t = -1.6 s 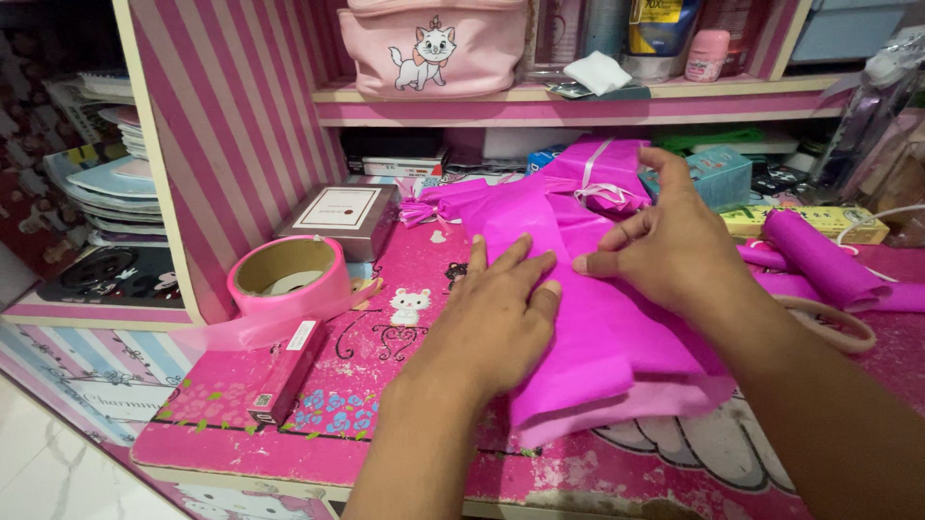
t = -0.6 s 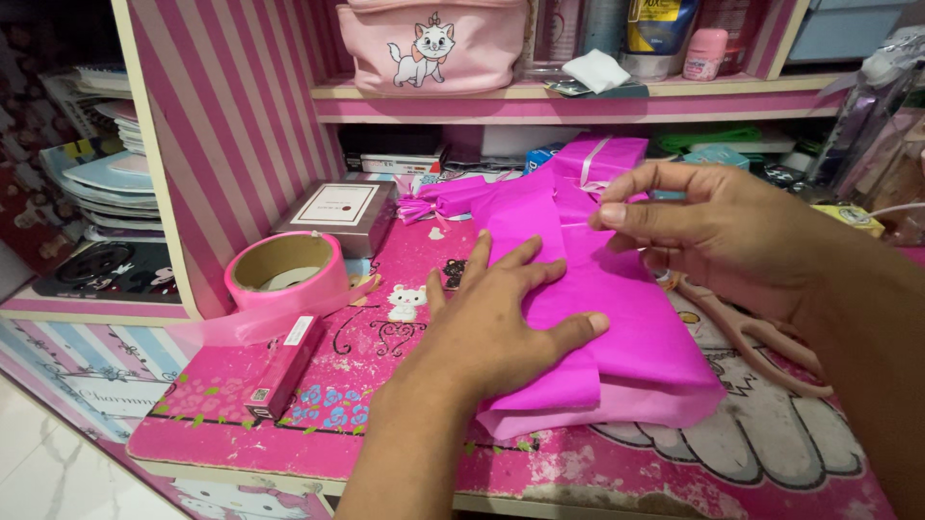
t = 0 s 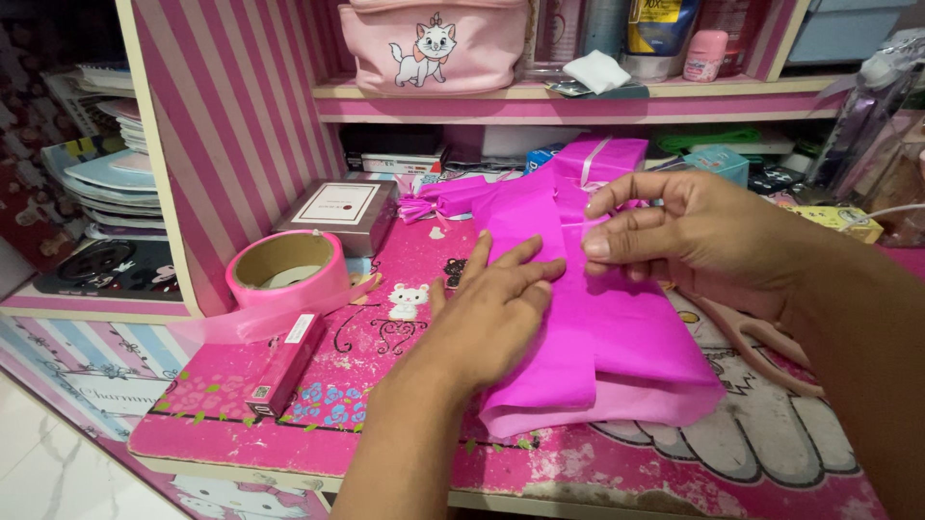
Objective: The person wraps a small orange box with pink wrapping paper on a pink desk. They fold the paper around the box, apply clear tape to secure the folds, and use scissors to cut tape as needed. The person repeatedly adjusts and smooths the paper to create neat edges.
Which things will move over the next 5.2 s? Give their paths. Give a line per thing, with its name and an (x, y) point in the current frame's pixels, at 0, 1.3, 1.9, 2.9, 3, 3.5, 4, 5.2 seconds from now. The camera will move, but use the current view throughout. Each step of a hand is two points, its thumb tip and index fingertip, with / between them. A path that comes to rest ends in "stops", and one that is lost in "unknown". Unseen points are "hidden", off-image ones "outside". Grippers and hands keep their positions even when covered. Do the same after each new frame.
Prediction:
small piece of clear tape: (587, 234) (584, 262) (579, 268) (580, 273) (578, 273) (578, 276) (579, 277) hidden
left hand: (557, 290)/(563, 261) (558, 322)/(561, 262) (564, 319)/(561, 263) (557, 322)/(547, 252) (557, 320)/(547, 251) (559, 321)/(563, 272) (561, 322)/(563, 281) (477, 339)/(496, 314)
right hand: (600, 237)/(585, 219) (597, 276)/(590, 264) (582, 280)/(580, 268) (573, 301)/(582, 266) (572, 303)/(581, 267) (572, 303)/(577, 271) (575, 302)/(574, 244) (647, 296)/(640, 276)

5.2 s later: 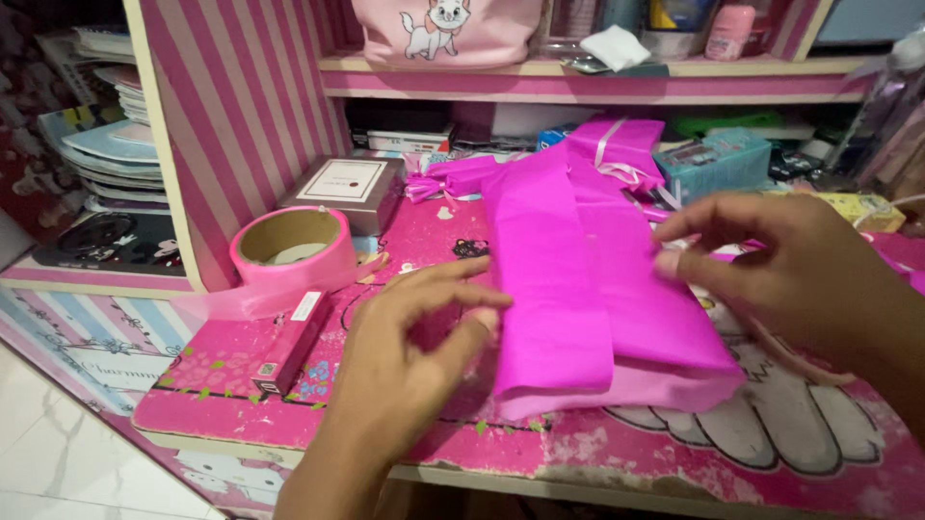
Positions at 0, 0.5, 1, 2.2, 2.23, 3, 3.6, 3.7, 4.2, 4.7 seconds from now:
box in magenta wrapping paper: (593, 286) (570, 295) (572, 288) (585, 276) (585, 276) (576, 275) (572, 271) (569, 272) (573, 284) (564, 279)
left hand: (488, 318)/(507, 293) (531, 362)/(547, 327) (539, 379)/(564, 318) (562, 399)/(580, 373) (564, 400)/(580, 374) (555, 369)/(548, 358) (551, 409)/(547, 371) (542, 407)/(541, 372) (521, 393)/(542, 384) (526, 375)/(484, 349)
right hand: (661, 277)/(654, 257) (635, 386)/(619, 326) (617, 365)/(610, 340) (689, 387)/(723, 348) (694, 390)/(728, 343) (611, 421)/(606, 386) (603, 370)/(618, 361) (602, 370)/(620, 361) (607, 433)/(611, 413) (565, 361)/(594, 318)

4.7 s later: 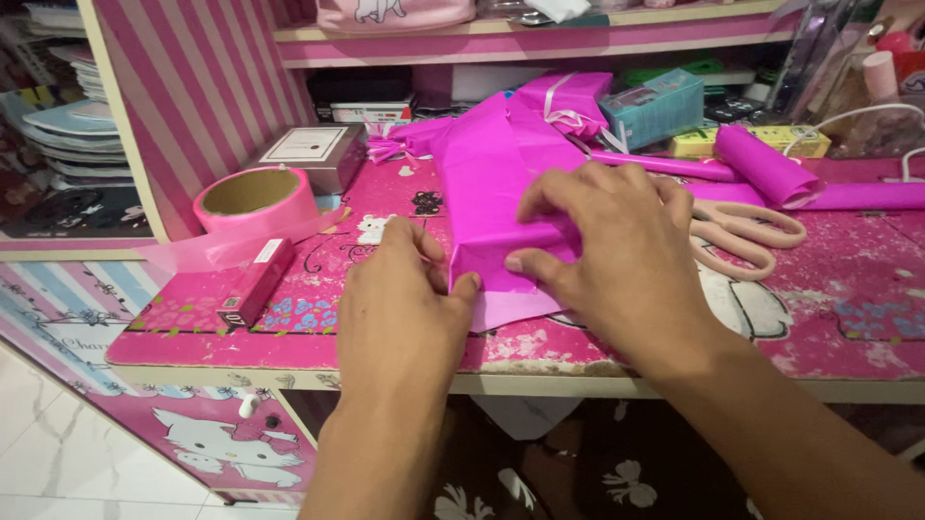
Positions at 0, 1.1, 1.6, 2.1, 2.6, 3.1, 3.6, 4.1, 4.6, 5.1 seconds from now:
box in magenta wrapping paper: (509, 199) (504, 198) (507, 183) (507, 173) (501, 159) (504, 155) (500, 142) (508, 136) (517, 132) (536, 149)
left hand: (473, 283)/(432, 262) (506, 279)/(493, 284) (499, 281)/(493, 265) (498, 271)/(501, 249) (504, 265)/(503, 251) (508, 288)/(504, 277) (484, 252)/(499, 142) (493, 238)/(512, 173) (502, 227)/(508, 168) (513, 225)/(515, 173)
right hand: (507, 266)/(532, 224) (509, 268)/(528, 221) (512, 261)/(527, 211) (517, 253)/(530, 201) (517, 240)/(536, 191) (489, 232)/(525, 183) (502, 229)/(535, 171) (513, 234)/(538, 162) (512, 245)/(519, 215) (496, 314)/(489, 287)

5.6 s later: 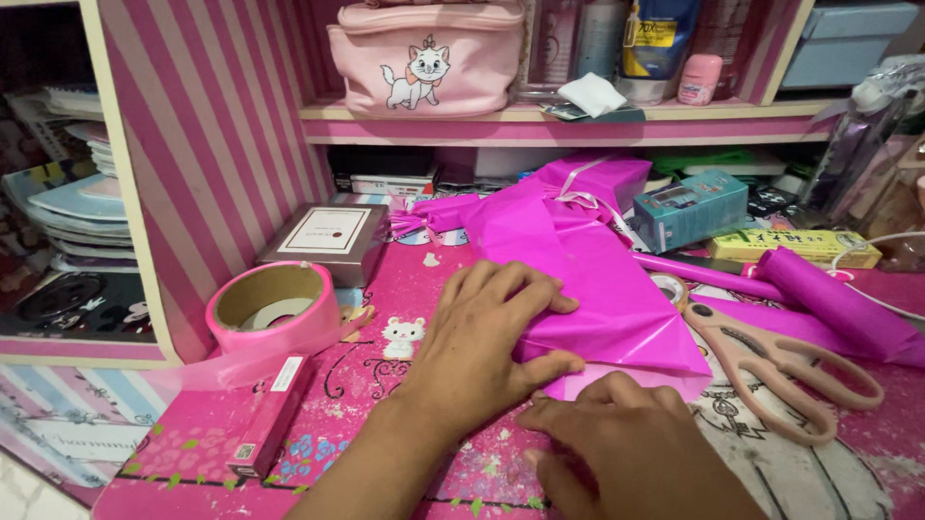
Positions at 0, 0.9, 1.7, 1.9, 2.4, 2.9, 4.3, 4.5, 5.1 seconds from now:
left hand: (578, 370)/(566, 305) (572, 379)/(563, 310) (577, 366)/(656, 340) (577, 367)/(651, 344) (573, 366)/(642, 351) (569, 376)/(629, 369) (596, 379)/(602, 374) (585, 368)/(588, 356) (520, 435)/(545, 389)
right hand: (551, 465)/(535, 425) (632, 357)/(689, 326) (684, 389)/(705, 333) (674, 374)/(694, 337) (658, 369)/(688, 365) (645, 362)/(666, 359) (655, 427)/(631, 374) (663, 431)/(628, 374) (648, 406)/(636, 381)

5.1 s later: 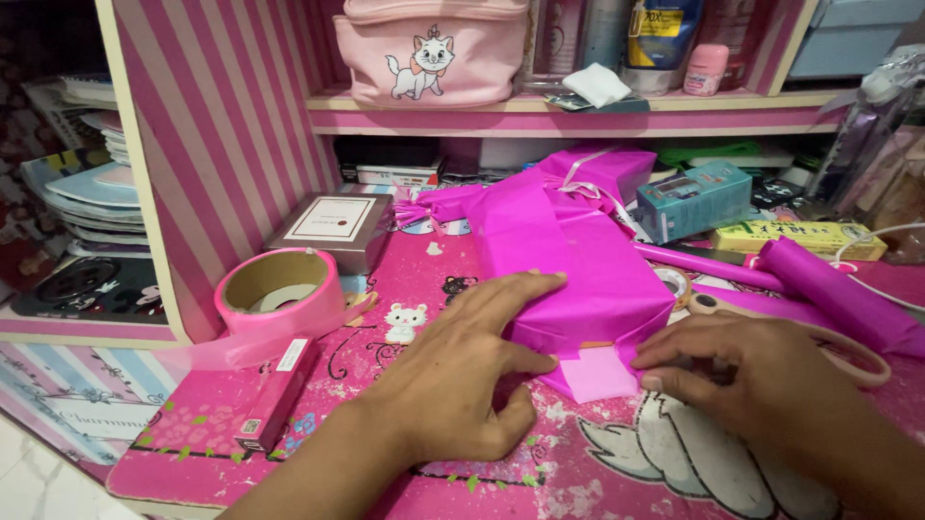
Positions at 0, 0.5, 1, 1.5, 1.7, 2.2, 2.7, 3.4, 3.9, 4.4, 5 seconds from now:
box in magenta wrapping paper: (575, 274) (575, 275) (576, 275) (571, 273) (568, 272) (571, 271) (566, 271) (571, 271) (570, 271) (571, 268) (579, 241)
left hand: (522, 408)/(547, 366) (549, 398)/(549, 365) (545, 358)/(526, 346) (541, 352)/(521, 338) (540, 349)/(522, 335) (537, 351)/(537, 306) (549, 348)/(546, 310) (547, 342)/(543, 312) (557, 337)/(547, 311) (513, 248)/(473, 265) (541, 299)/(469, 245)
right hand: (650, 384)/(639, 361) (646, 351)/(656, 350) (648, 356)/(659, 356) (638, 355)/(646, 337) (633, 346)/(646, 329) (633, 341)/(653, 309) (631, 333)/(641, 307) (630, 352)/(648, 307) (624, 339)/(623, 306) (630, 331)/(625, 305) (643, 363)/(652, 320)

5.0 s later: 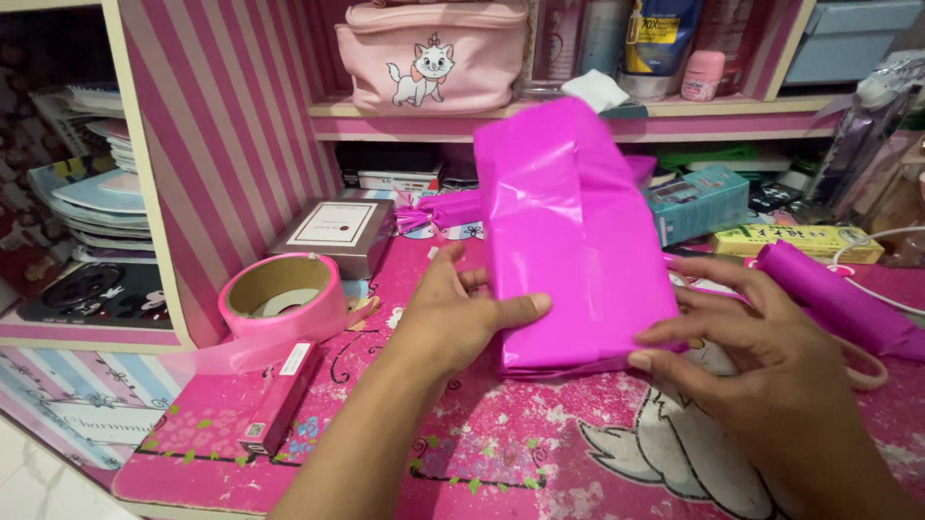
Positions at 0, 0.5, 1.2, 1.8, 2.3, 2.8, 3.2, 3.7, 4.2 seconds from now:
box in magenta wrapping paper: (578, 246) (602, 206) (621, 209) (626, 210) (611, 210) (614, 214) (623, 211) (620, 225) (603, 215)
left hand: (541, 303)/(469, 249) (555, 336)/(499, 222) (613, 211)/(525, 178) (606, 211)/(551, 193) (608, 218)/(550, 198) (606, 213)/(548, 197) (600, 196)/(550, 189) (543, 107)/(540, 117) (481, 38)/(489, 56)
right hand: (642, 368)/(650, 325) (643, 336)/(708, 229) (644, 206)/(652, 187) (700, 8)/(704, 29) (508, 89)/(542, 70) (508, 67)/(518, 32) (717, 31)/outside (714, 135)/(696, 130) (750, 75)/(720, 81)

